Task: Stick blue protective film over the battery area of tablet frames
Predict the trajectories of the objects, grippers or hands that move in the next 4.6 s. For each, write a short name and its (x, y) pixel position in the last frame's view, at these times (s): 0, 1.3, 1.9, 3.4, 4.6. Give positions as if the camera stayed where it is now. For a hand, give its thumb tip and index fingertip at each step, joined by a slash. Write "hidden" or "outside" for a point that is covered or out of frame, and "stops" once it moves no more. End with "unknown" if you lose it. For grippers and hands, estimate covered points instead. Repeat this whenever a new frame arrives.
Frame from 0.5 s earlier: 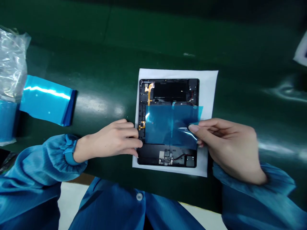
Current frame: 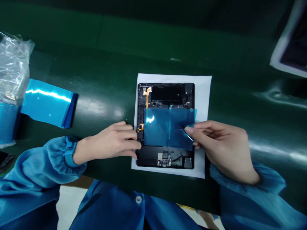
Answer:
blue protective film: (169, 128) (182, 135) (162, 139) stops
left hand: (139, 156)/(137, 148) (163, 123)/(175, 112) (146, 142)/(143, 89) stops
right hand: (183, 130)/(188, 129) (203, 116)/(197, 114) (149, 132)/(147, 116) (158, 124)/(158, 110) (172, 124)/(175, 112)

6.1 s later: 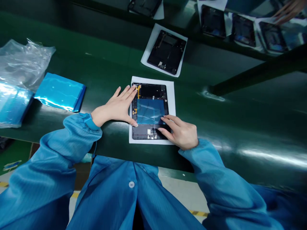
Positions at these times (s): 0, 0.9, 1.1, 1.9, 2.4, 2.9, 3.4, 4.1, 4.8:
black tablet frame on white sheet: (150, 111) (150, 111) (150, 112) (152, 115) (166, 66) (180, 53) (162, 53) stops
black tablet frame on white sheet: (166, 52) (166, 52) (166, 52) (166, 52) (142, 35) (138, 39) (142, 86) (153, 127) (153, 127)
blue protective film: (150, 112) (150, 112) (152, 112) (155, 113) (169, 65) (180, 53) (162, 53) stops
blue protective film: hidden hidden hidden hidden hidden hidden hidden (63, 94) (113, 128)
right hand: (159, 129)/(161, 121) (171, 106)/(169, 105) (174, 106)/(172, 103) (166, 108)/(173, 96) (182, 75)/(177, 85) (188, 61)/(191, 61) (160, 89)/(149, 94) (173, 128)/(175, 121) (113, 149)/(108, 137)

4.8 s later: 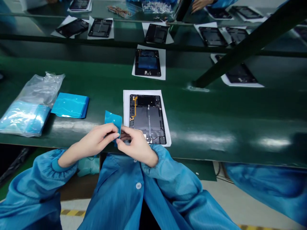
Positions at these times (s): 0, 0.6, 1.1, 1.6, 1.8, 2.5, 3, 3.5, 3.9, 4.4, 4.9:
black tablet frame on white sheet: (147, 118) (147, 118) (147, 118) (147, 118) (147, 118) (147, 118) (147, 112) (147, 111) (148, 111) stops
blue protective film: (113, 124) (74, 79) (95, 96) (121, 119) (133, 117) (153, 114) (152, 116) stops
pale blue film backing sheet: hidden (85, 146) (88, 161) hidden hidden hidden hidden hidden hidden hidden hidden
left hand: (117, 133)/(114, 138) (64, 80)/(59, 89) (83, 103)/(79, 108) (132, 133)/(134, 135) (129, 114)/(129, 105) (139, 101)/(141, 97) (136, 133)/(132, 132) (135, 128)/(132, 130) stops
right hand: (115, 141)/(110, 133) (101, 158)/(98, 160) (76, 180)/(83, 180) (130, 129)/(129, 131) (144, 119)/(137, 122) (158, 110)/(162, 112) (157, 113)/(160, 114) stops

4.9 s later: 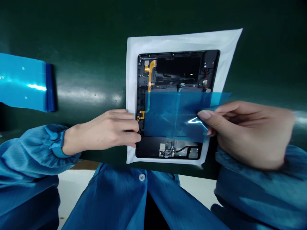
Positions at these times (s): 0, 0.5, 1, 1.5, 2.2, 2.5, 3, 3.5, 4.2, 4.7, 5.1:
black tablet frame on white sheet: (175, 106) (174, 106) (173, 111) (172, 111) (171, 112) (167, 114) stops
blue protective film: (181, 116) (180, 116) (178, 114) (177, 114) (177, 115) (182, 116) (184, 122) (178, 130) (170, 132) stops
left hand: (140, 141)/(135, 140) (140, 142)/(134, 140) (139, 143)/(134, 140) (140, 143)/(134, 140) (140, 149)/(138, 138) (144, 125)/(145, 114) (151, 124)/(159, 116) (155, 126)/(187, 121) (141, 138)/(148, 81) unknown
right hand: (195, 113)/(203, 113) (193, 114)/(203, 113) (193, 113)/(199, 114) (192, 112)/(198, 114) (194, 112)/(199, 113) (194, 112)/(198, 112) (204, 112)/(194, 115) (213, 116)/(205, 113) (150, 133)/(147, 113) (152, 144)/(153, 123) (150, 146)/(155, 125)

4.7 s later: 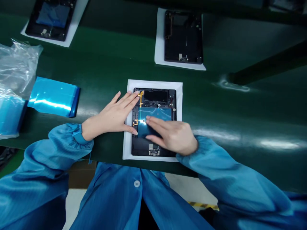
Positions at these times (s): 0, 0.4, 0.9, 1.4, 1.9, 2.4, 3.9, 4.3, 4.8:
black tablet frame on white sheet: (154, 122) (154, 122) (154, 122) (154, 122) (154, 122) (154, 122) hidden (182, 36) (187, 26)
black tablet frame on white sheet: (183, 37) (183, 37) (183, 37) (183, 37) (183, 37) (183, 37) (133, 30) (124, 27) (123, 89)
blue protective film: (153, 120) (153, 120) (153, 120) (153, 120) (153, 120) (153, 120) hidden (183, 34) (185, 27)
right hand: (145, 138)/(145, 124) (144, 141)/(147, 126) (151, 143)/(152, 133) (164, 140)/(163, 129) (172, 147)/(167, 137) (143, 134)/(141, 121) unknown

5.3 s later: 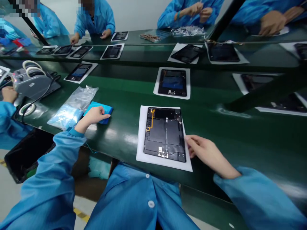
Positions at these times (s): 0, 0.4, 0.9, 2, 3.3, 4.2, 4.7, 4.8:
blue protective film: (100, 112) (100, 112) (137, 130) (117, 109) (162, 131) (171, 132) stops
left hand: (110, 116)/(103, 115) (106, 113)/(102, 116) (140, 143)/(133, 148) (110, 113)/(101, 116) (151, 120)/(152, 111) (150, 146)/(145, 145) (150, 144)/(145, 144) (150, 144)/(145, 144)
right hand: (183, 136)/(181, 139) (179, 139)/(178, 138) (130, 151)/(133, 135) unknown

